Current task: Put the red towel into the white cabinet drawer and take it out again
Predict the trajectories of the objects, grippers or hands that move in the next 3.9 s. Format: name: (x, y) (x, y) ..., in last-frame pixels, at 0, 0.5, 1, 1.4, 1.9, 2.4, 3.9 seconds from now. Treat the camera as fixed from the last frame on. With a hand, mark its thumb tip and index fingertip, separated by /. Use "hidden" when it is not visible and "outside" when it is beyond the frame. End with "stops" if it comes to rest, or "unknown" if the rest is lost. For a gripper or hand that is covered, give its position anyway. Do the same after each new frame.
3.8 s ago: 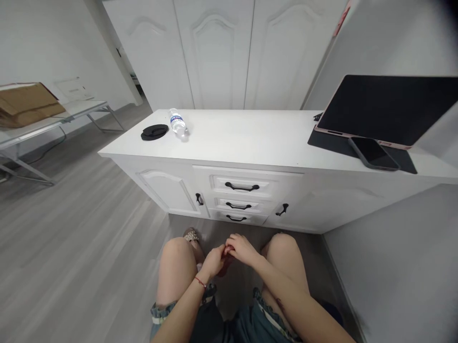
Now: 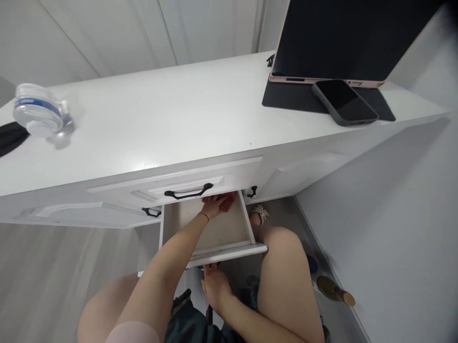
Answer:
red towel: (223, 201) (196, 205) (190, 208) (190, 223) (196, 236) (225, 232) (141, 272)
left hand: (224, 210)/(227, 197) (203, 211)/(201, 197) (194, 221)/(195, 210) (192, 242)/(195, 236) (196, 253)/(201, 253) (230, 247)/(234, 240) (156, 277)/(150, 260)
right hand: (208, 281)/(205, 263) (208, 280)/(206, 267) (208, 280)/(206, 265) (208, 279)/(206, 264) (208, 279)/(206, 263) (206, 280)/(206, 261) (210, 261)/(210, 258)

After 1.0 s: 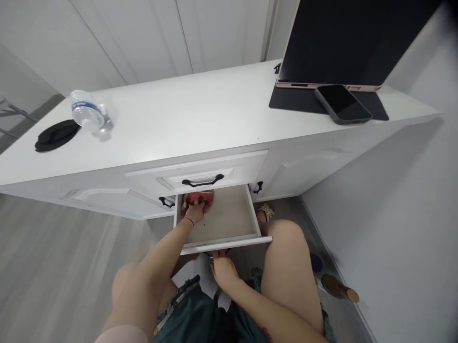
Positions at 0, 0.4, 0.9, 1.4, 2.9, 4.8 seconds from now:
red towel: (200, 201) (200, 214) (205, 225) (232, 223) (161, 247) (229, 209)
left hand: (204, 213)/(205, 203) (202, 230)/(204, 227) (206, 240)/(209, 241) (237, 237)/(240, 231) (174, 252)/(168, 237) (240, 223)/(243, 219)
right hand: (216, 264)/(214, 252) (216, 263)/(214, 251) (216, 263)/(214, 250) (214, 264)/(214, 248) (218, 247)/(218, 245) unknown

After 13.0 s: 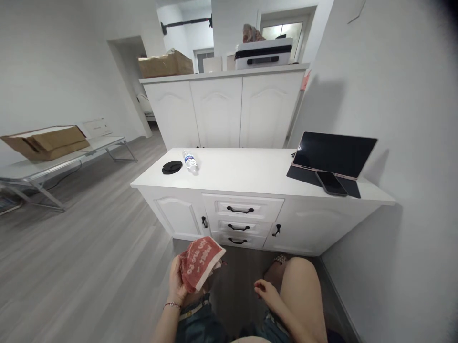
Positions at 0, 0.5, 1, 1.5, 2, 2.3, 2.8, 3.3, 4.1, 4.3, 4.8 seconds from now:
red towel: (201, 263) (203, 263) (204, 260) (199, 262) (199, 265) (190, 275) (201, 217) (214, 215) (228, 227) (231, 229) (227, 209)
white drawer with black handle: (240, 209) (240, 209) (241, 210) (241, 219) (241, 222) (241, 229) (240, 242) (240, 254) stops
left hand: (185, 258)/(186, 254) (193, 262)/(190, 255) (191, 256)/(191, 253) (186, 255)/(185, 257) (187, 257)/(188, 255) (174, 266)/(182, 262) (181, 203)/(183, 200) (217, 198)/(218, 200) unknown
right hand: (254, 289)/(254, 288) (246, 232)/(241, 226) (243, 222)/(241, 213) (245, 230)/(241, 220) (245, 235)/(242, 224) (245, 243)/(242, 231) (245, 258)/(241, 245) (245, 274)/(241, 260) stops

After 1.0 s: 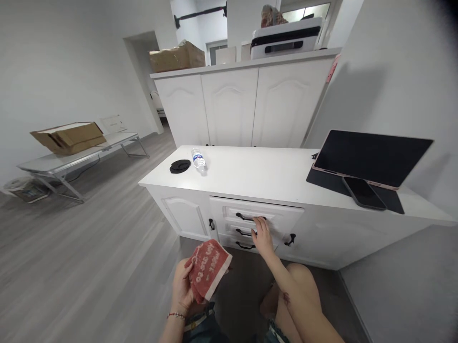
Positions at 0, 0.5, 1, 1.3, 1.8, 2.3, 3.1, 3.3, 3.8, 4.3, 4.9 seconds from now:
red towel: (210, 269) (205, 270) (204, 274) (194, 285) (208, 226) (222, 223) (237, 234) (239, 236) (235, 213) (245, 209) (268, 215)
white drawer with black handle: (251, 215) (251, 225) (251, 229) (251, 237) (250, 252) (249, 266) stops
left hand: (196, 264)/(196, 260) (191, 262)/(190, 264) (192, 264)/(193, 261) (178, 273)/(186, 269) (187, 210)/(188, 206) (226, 204)/(227, 206) unknown
right hand: (254, 229)/(251, 219) (255, 239)/(252, 228) (255, 245)/(252, 232) (255, 254)/(252, 240) (254, 272)/(251, 257) (255, 290)/(250, 274) stops

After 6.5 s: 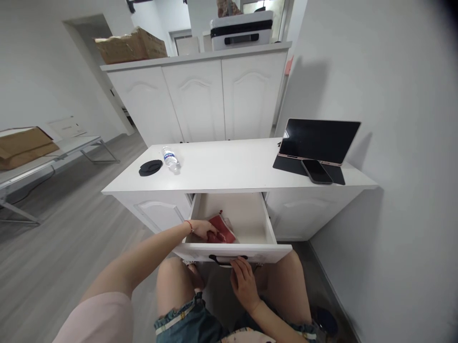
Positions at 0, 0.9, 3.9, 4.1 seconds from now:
red towel: (220, 231) (162, 217) (221, 238) (205, 240)
white drawer with black handle: (229, 253) (229, 253) (230, 234) (230, 235)
left hand: (206, 240)/(218, 240) (160, 228)/(160, 213) (226, 256)/(227, 247) (212, 253)/(213, 241)
right hand: (235, 272)/(229, 261) (235, 271)/(229, 259) (231, 254)/(229, 245) (233, 253)/(229, 239)

